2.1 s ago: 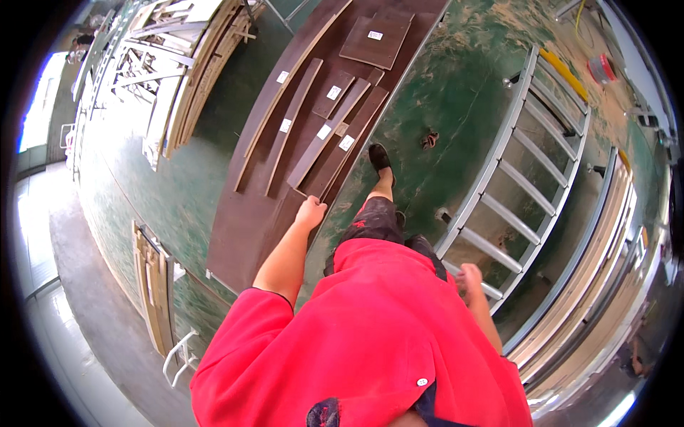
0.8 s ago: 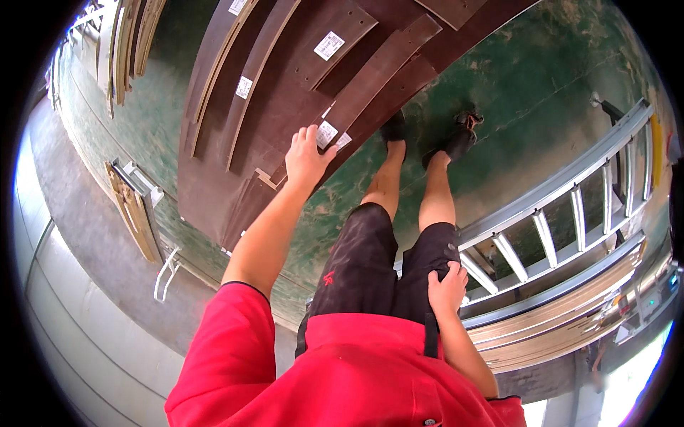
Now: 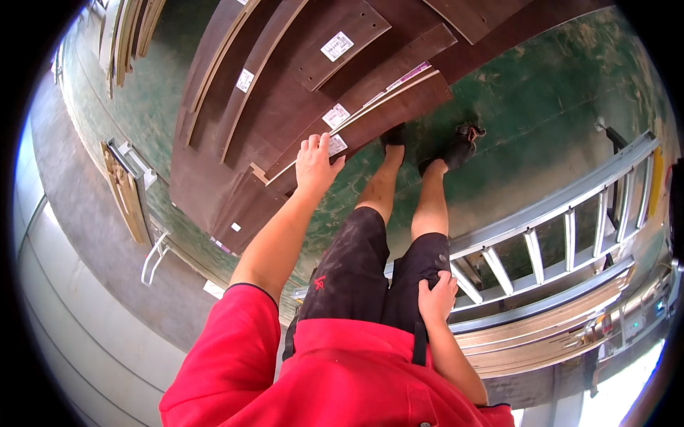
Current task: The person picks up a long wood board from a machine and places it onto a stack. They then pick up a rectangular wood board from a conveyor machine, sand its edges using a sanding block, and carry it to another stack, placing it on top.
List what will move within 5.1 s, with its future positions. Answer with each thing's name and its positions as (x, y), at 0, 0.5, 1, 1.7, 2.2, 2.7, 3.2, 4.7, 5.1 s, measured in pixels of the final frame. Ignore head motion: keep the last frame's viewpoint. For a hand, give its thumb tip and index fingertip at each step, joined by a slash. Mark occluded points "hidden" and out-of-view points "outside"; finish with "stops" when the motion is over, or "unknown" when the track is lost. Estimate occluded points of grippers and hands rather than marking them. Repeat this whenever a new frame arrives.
narrow brown wood board with label: (361, 128) (360, 126) (360, 123) (360, 115) (363, 112) (352, 118) (352, 118) hidden hidden
left hand: (341, 158)/(327, 137) (343, 155)/(329, 133) (347, 148)/(330, 114) (349, 140)/(331, 111) (351, 138)/(334, 114) (351, 141)/(331, 105) (374, 228)/(361, 212) unknown
right hand: (426, 283)/(442, 275) (427, 281)/(442, 274) (429, 280)/(444, 274) (431, 280)/(445, 273) (429, 280)/(444, 274) (436, 281)/(450, 276) (497, 283)/(499, 276) (667, 190)/(661, 189) unknown

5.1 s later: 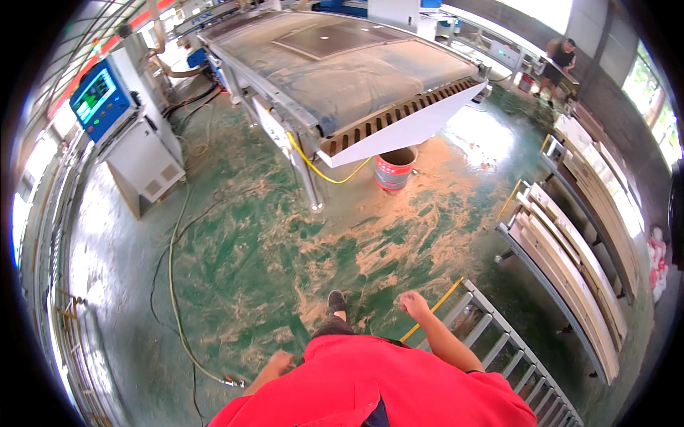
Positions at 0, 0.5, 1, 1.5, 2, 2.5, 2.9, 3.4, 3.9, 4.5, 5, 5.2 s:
large rectangular brown wood panel: (324, 41) (324, 41) (324, 41) (324, 41) (324, 41) (331, 44) (324, 47) (338, 53) (372, 64) (380, 72) (387, 72) (400, 74)
left hand: (293, 356)/(290, 360) (360, 180)/(362, 183) (366, 90)/(367, 93) (327, 60)/(318, 56) (309, 59)/(304, 56) (316, 59)/(314, 56) (305, 60)/(299, 61) (311, 62)/(307, 65) (349, 89)/(345, 93) (373, 90)/(370, 94) (394, 100)/(392, 104) (385, 114)/(383, 120)
right hand: (403, 301)/(403, 303) (425, 304)/(424, 308) (461, 186)/(460, 187) (446, 102)/(445, 104) (408, 57)/(408, 58) (379, 43)/(381, 42) (368, 45)/(373, 45) (381, 52)/(386, 52) (438, 75)/(443, 76) (410, 93)/(405, 101) (422, 96)/(421, 100) (446, 105)/(446, 108)

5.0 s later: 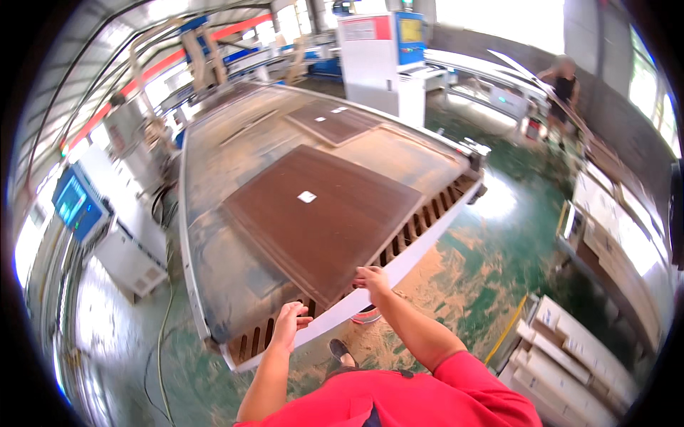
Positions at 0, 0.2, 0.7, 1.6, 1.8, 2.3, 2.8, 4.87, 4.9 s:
large rectangular brown wood panel: (321, 213) (333, 222) (357, 238) (357, 232) (356, 233) (374, 222) (453, 184) (530, 108) (531, 107)
left hand: (296, 306)/(300, 305) (288, 324)/(291, 325) (272, 291)/(272, 291) (262, 200)/(251, 203) (259, 192)/(252, 203) (267, 174)/(258, 191) (356, 125)/(342, 139) (500, 74)/(493, 77) (501, 74)/(494, 76)
right hand: (359, 268)/(360, 271) (394, 283)/(395, 286) (437, 295)/(437, 299) (433, 305)/(432, 308) (431, 306)/(430, 308) (450, 298)/(445, 299) (511, 264)/(505, 265) (557, 150)/(554, 150) (557, 148)/(555, 149)

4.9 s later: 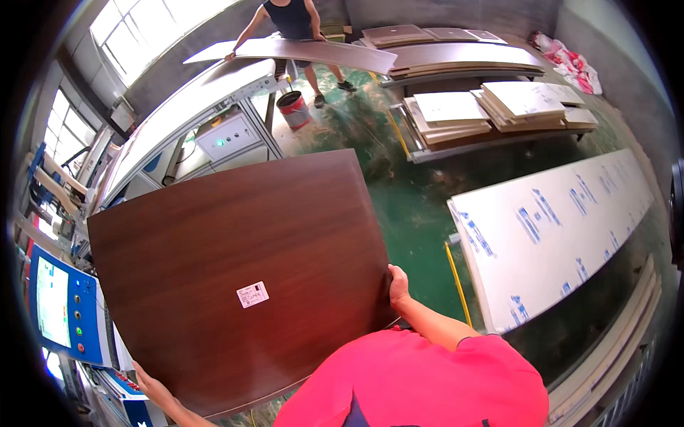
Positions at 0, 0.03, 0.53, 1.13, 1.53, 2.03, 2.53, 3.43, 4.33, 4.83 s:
large rectangular brown wood panel: (248, 272) (247, 264) (247, 164) (271, 90) (277, 72) (276, 62) (275, 61) (270, 60) (338, 34) (304, 43)
left hand: (132, 364)/(137, 362) (129, 355)/(134, 354) (137, 227)/(141, 235) (179, 108)/(177, 116) (196, 89)/(190, 100) (204, 77)/(198, 90) (207, 71)/(204, 79) (226, 47)/(224, 53) (267, 23)/(262, 24) (244, 48)/(244, 49)
right hand: (391, 266)/(384, 271) (387, 258)/(381, 263) (369, 175)/(364, 181) (364, 121)/(358, 122) (359, 90)/(355, 92) (352, 77)/(348, 79) (348, 74)/(343, 75) (349, 80)/(344, 85) (383, 78)/(379, 82) (386, 86)/(384, 89)

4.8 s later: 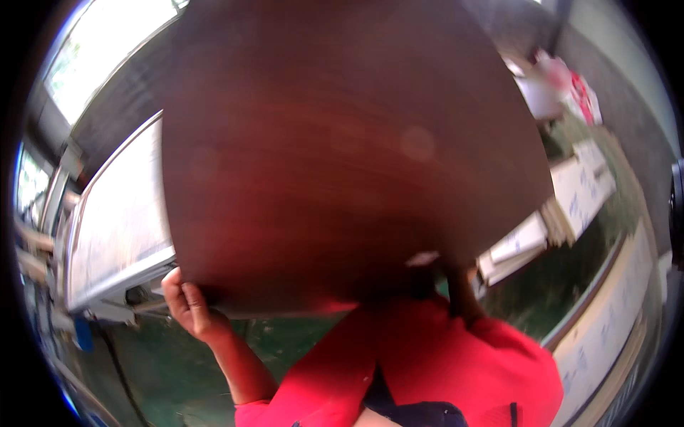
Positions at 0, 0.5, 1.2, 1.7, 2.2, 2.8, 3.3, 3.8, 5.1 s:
large rectangular brown wood panel: (342, 165) (312, 186) (351, 128) (341, 99) (309, 94) (297, 73) (318, 50) (339, 45) (381, 51)
left hand: (185, 283)/(186, 269) (187, 288)/(190, 283) (244, 165)/(242, 163) (252, 98)/(256, 101) (224, 105)/(224, 109) (238, 78)/(234, 84) (264, 36)/(265, 39) (292, 27)/(293, 29) (341, 47)/(343, 52)
right hand: (474, 247)/(465, 243) (451, 215)/(440, 219) (454, 183)/(444, 187) (448, 159)/(442, 160) (410, 127)/(404, 136) (376, 99)/(371, 107) (391, 81)/(386, 86) (392, 73)/(389, 78) (424, 52)/(426, 59)

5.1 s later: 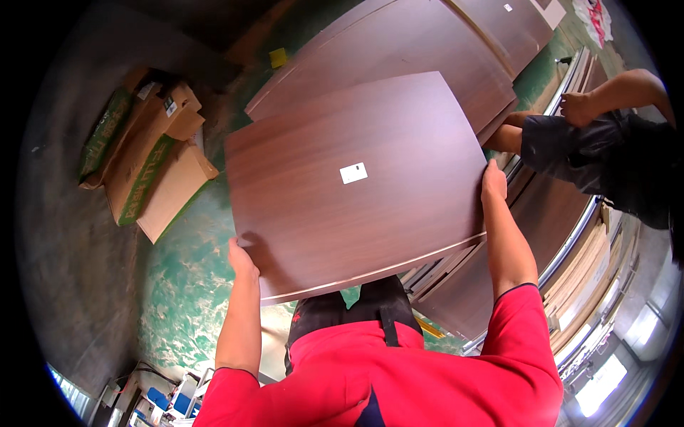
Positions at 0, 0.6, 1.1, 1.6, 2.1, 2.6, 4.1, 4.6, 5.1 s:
large rectangular brown wood panel: (358, 181) (377, 124) (385, 115) (389, 102) (389, 102) (389, 102) (389, 102) hidden hidden
left hand: (235, 236)/(246, 234) (287, 213)/(281, 221) (301, 185)/(299, 196) (311, 210)/(310, 208) (261, 236)/(258, 236) (355, 292)/(350, 286) (450, 379)/(450, 377) (476, 389)/(475, 387) (488, 409)/(488, 406)
right hand: (494, 160)/(492, 174) (453, 126)/(460, 116) (419, 155)/(428, 139) (414, 240)/(419, 229) (353, 358)/(356, 356) (332, 371)/(329, 366) (426, 418)/(424, 414) (429, 420)/(426, 418) (440, 414)/(438, 412)

